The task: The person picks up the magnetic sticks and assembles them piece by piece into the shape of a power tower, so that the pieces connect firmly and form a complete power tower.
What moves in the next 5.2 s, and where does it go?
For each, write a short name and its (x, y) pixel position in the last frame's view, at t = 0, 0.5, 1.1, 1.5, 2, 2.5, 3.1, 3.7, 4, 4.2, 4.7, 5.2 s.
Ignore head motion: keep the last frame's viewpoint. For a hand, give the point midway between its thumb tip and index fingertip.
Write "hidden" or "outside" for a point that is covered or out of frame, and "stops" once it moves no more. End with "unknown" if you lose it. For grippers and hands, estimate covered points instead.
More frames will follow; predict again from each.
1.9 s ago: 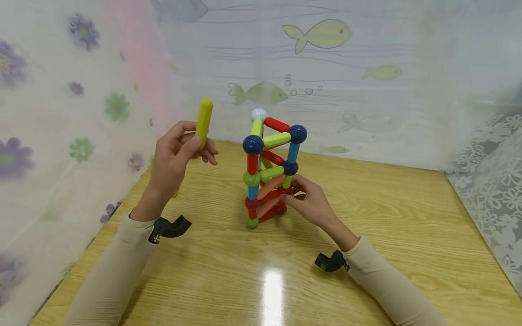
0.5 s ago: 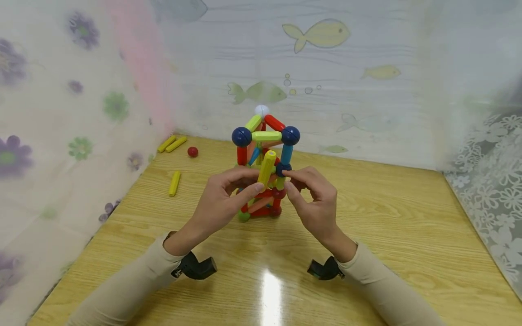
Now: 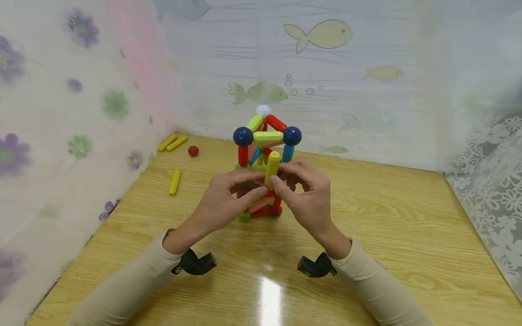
yellow magnetic stick: (272, 170) (266, 156) stops
yellow magnetic stick: (175, 182) (175, 182) (175, 182) (175, 182) (190, 150) (237, 101) (243, 104) stops
yellow magnetic stick: (168, 142) (168, 142) (168, 142) (168, 142) hidden hidden hidden (170, 139) (170, 146) (171, 151) (171, 165) (219, 96)
yellow magnetic stick: (177, 143) (177, 143) (177, 143) (177, 143) (177, 143) (177, 143) (177, 143) (177, 143) (177, 149) (176, 155) (180, 169) (186, 168)
left hand: (263, 185) (231, 151) (240, 154) (188, 156) (191, 151) (234, 107) (207, 105) (175, 150) (169, 152) (170, 158) (172, 163) (219, 93)
right hand: (270, 174) (265, 161) (265, 159) (292, 160) (303, 159) (301, 159) (302, 161) (294, 168) stops

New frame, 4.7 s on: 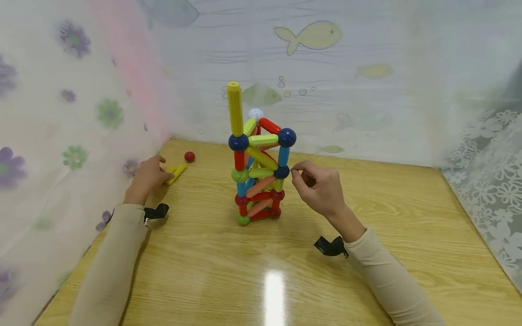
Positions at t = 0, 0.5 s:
yellow magnetic stick: (168, 171) (212, 101)
left hand: (169, 169) (211, 98)

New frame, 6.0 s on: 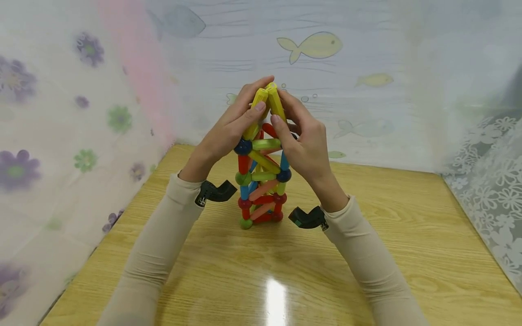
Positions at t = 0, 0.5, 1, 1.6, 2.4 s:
red magnetic ball: hidden (191, 159) (191, 159) (193, 162) (261, 65)
left hand: (266, 92) (262, 90) (255, 89) (195, 153) (257, 65)
right hand: (271, 103) (270, 103) (270, 103) (302, 111) (311, 122)

